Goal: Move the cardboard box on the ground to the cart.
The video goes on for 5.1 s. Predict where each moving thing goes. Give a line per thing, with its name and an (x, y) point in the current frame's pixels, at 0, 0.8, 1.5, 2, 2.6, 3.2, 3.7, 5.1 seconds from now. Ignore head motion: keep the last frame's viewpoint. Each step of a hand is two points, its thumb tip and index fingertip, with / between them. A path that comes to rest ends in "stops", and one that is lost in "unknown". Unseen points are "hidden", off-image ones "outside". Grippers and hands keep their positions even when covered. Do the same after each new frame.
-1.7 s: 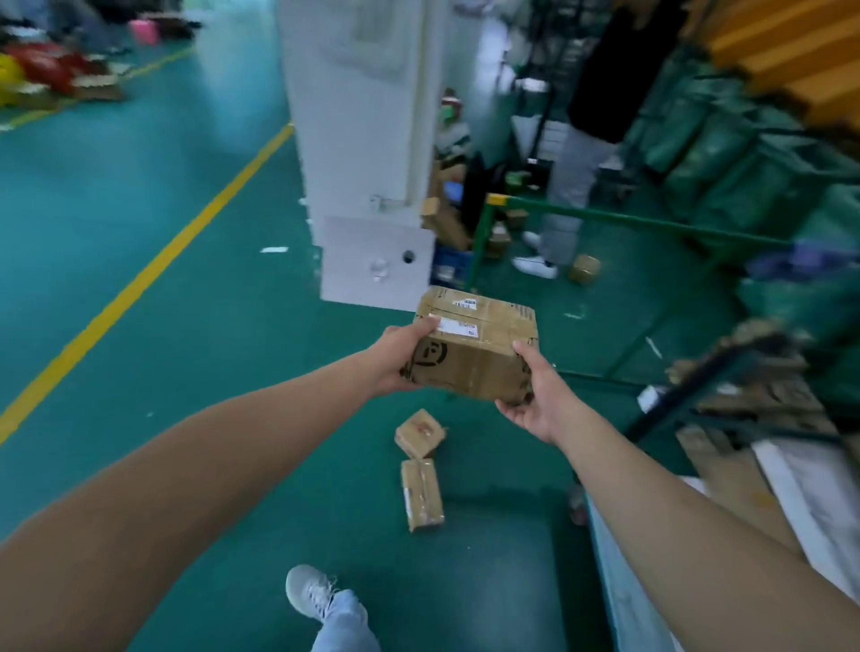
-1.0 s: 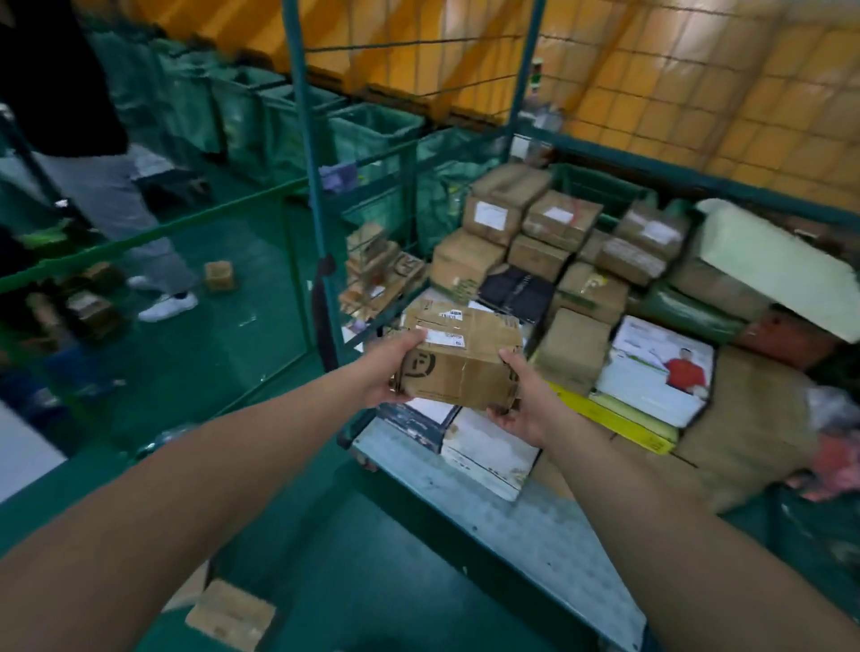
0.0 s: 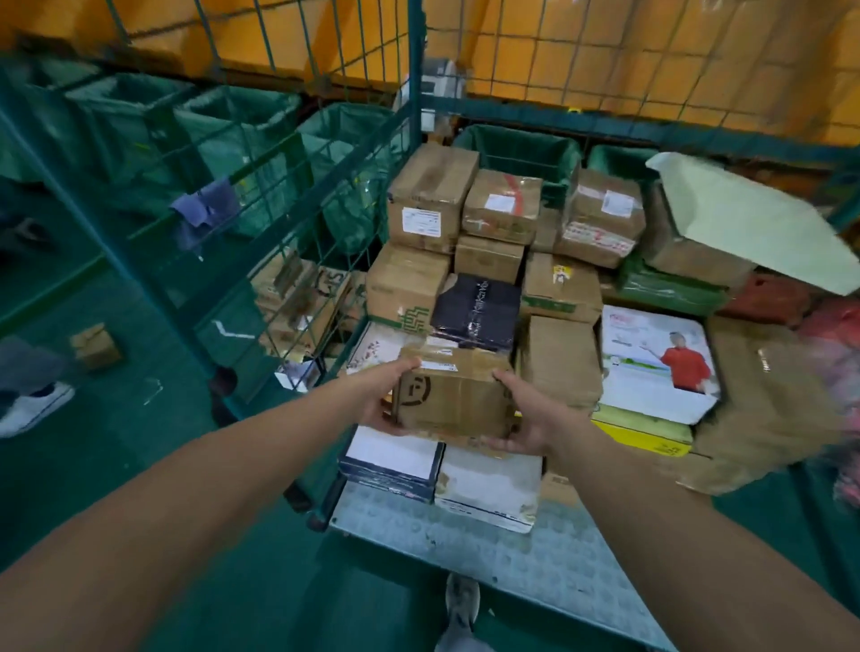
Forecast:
cardboard box with black round logo: (454, 391) (387, 349) (387, 351) (378, 326) stops
left hand: (425, 364)/(420, 393) (361, 344)/(352, 352) (385, 339)/(372, 331) (458, 313)/(459, 311) outside unknown
right hand: (487, 373)/(488, 401) (411, 336)/(409, 344) (399, 347)/(398, 348) (468, 326)/(465, 328) outside unknown

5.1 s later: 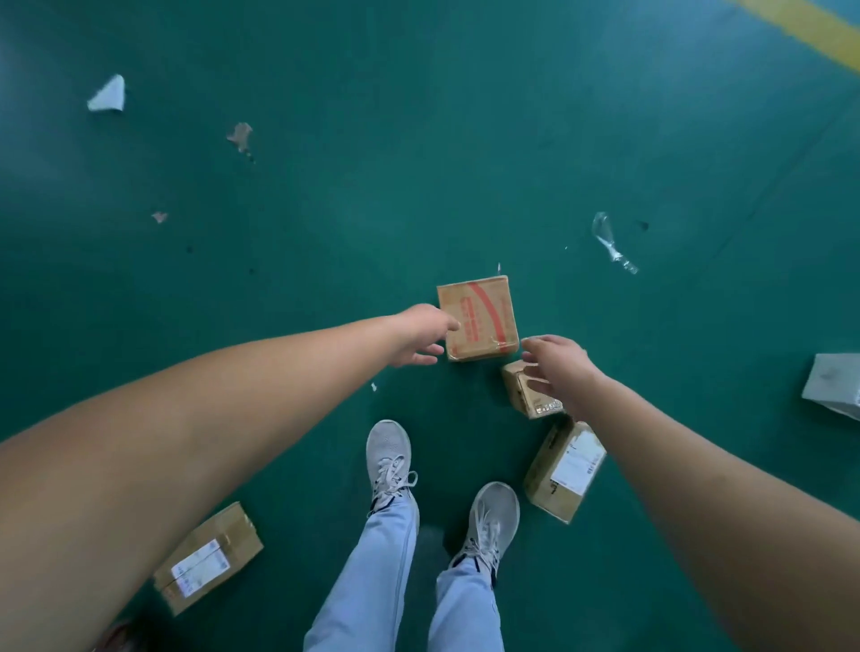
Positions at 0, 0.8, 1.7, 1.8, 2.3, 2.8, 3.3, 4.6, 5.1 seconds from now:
cardboard box with red stripe and red text: (478, 319) (470, 327) (10, 144) outside hidden hidden hidden outside outside
right hand: (527, 344)/(521, 349) (488, 330)/(503, 334) unknown

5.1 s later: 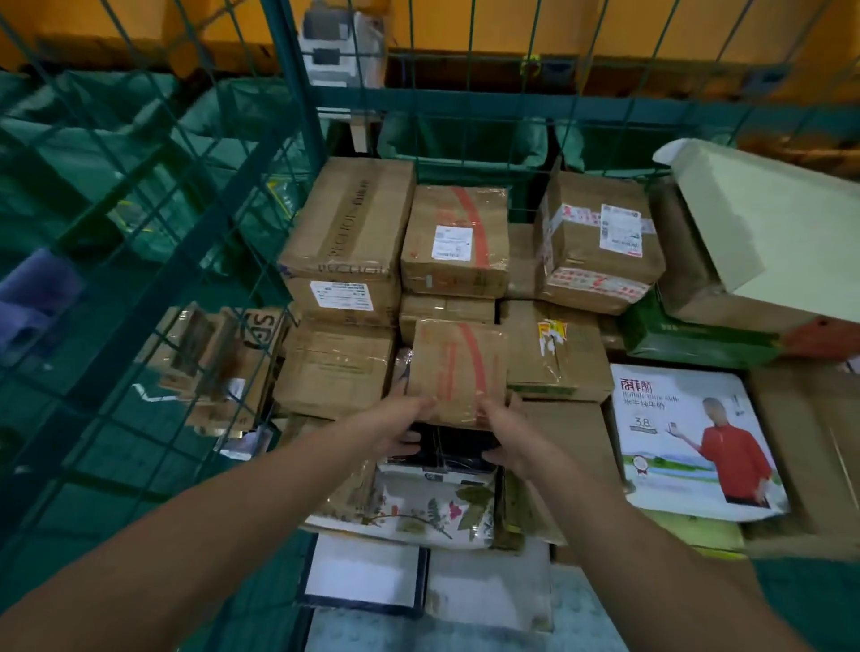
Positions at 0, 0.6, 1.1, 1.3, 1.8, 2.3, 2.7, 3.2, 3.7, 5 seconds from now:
left hand: (439, 402)/(416, 384) (430, 396)/(412, 369) (595, 437)/(598, 439) (780, 622)/(787, 629) outside outside outside outside outside unknown
right hand: (478, 392)/(508, 391) (481, 393)/(518, 389) (635, 460)/(645, 455) outside/(803, 640) outside outside outside outside outside unknown

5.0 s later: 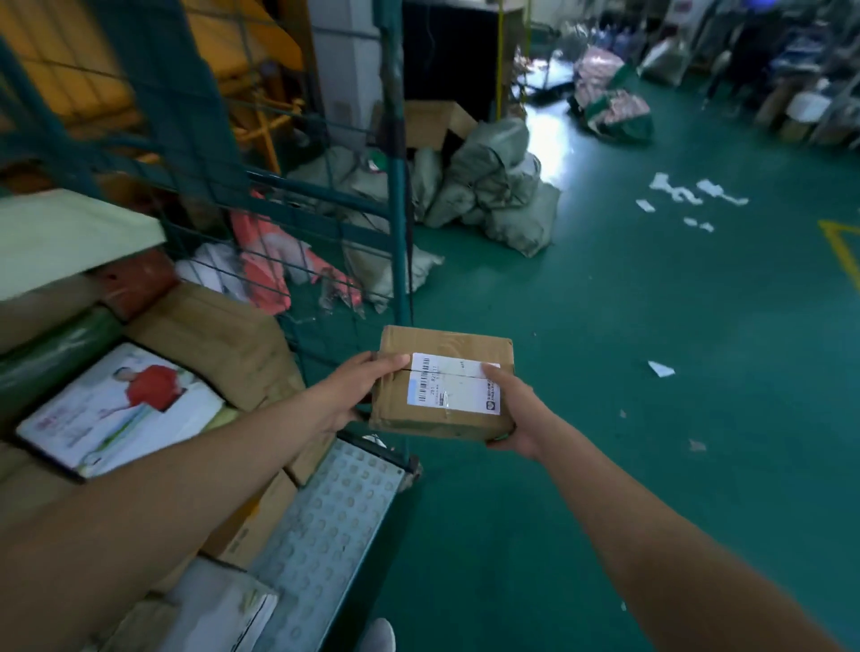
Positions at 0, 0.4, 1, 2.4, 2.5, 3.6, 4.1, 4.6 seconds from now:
flat cardboard box with white label: (445, 383) (299, 381) outside (118, 334) (132, 325) (171, 281) stops
left hand: (414, 356)/(404, 366) (216, 388)/(236, 411) outside (75, 337)/(101, 364) (98, 325)/(116, 350) (166, 296)/(162, 292) (78, 328)/(83, 331) (32, 634)/(38, 636)
right hand: (479, 367)/(487, 386) (361, 348)/(355, 363) outside (115, 313)/(127, 328) (135, 302)/(139, 316) (193, 274)/(213, 265) (101, 310)/(99, 319) (52, 611)/(66, 609)

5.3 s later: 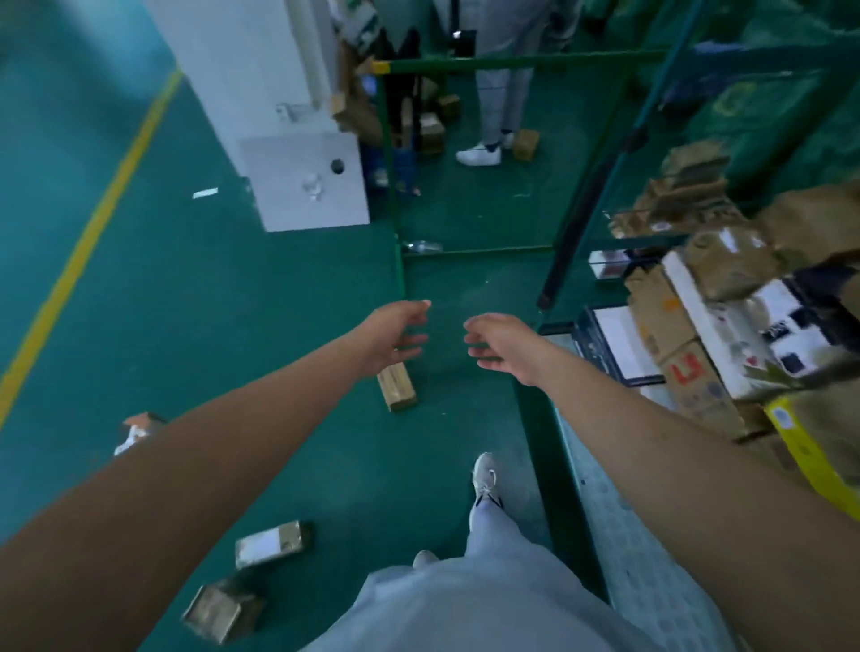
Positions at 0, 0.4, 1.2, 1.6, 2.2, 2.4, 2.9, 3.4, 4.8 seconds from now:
long cardboard box with taped seam: (396, 386) (396, 386) (396, 386) (396, 386) (393, 374) (394, 359) (415, 301) (489, 270) outside
left hand: (430, 305)/(427, 312) (349, 295)/(351, 300) (356, 318)/(355, 325) (379, 370)/(374, 375) (383, 359)/(378, 373) (385, 341)/(380, 355) (406, 277)/(403, 292) (480, 237)/(472, 260) outside
right hand: (466, 326)/(466, 329) (398, 302)/(395, 305) (385, 336)/(384, 335) (402, 374)/(402, 375) (392, 356)/(400, 365) (387, 338)/(396, 349) (411, 278)/(413, 293) (486, 246)/(487, 261) outside

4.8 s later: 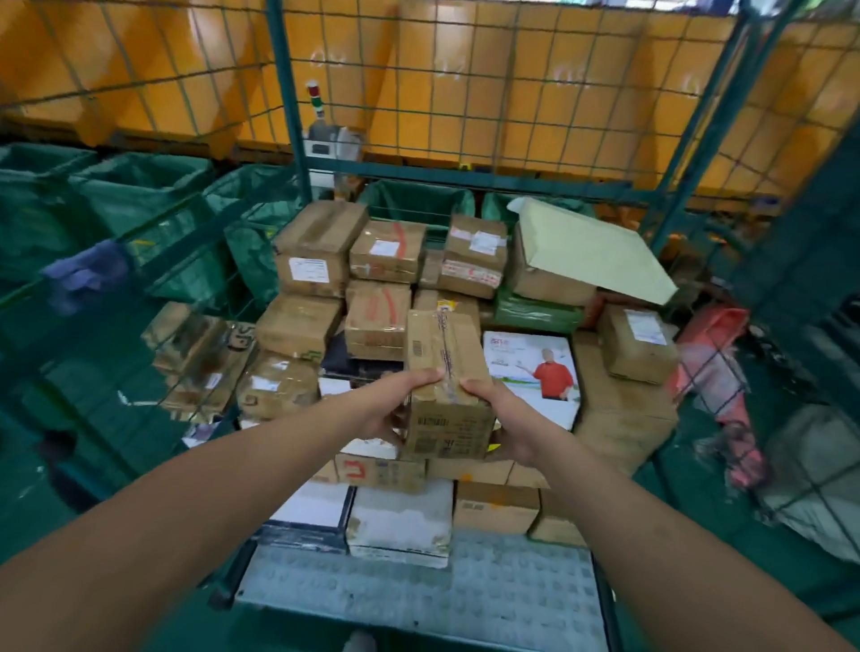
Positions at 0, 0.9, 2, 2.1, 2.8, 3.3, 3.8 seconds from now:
long cardboard box with taped seam: (447, 384) (546, 334) (548, 333) (548, 333) (548, 333) hidden hidden
left hand: (448, 374)/(438, 393) (533, 310)/(518, 331) (520, 349)/(520, 358) (522, 359)/(528, 363) (354, 491)/(347, 496) outside outside
right hand: (460, 379)/(463, 386) (552, 330)/(546, 350) (552, 335)/(547, 349) (554, 345)/(548, 354) (392, 474)/(389, 482) outside outside

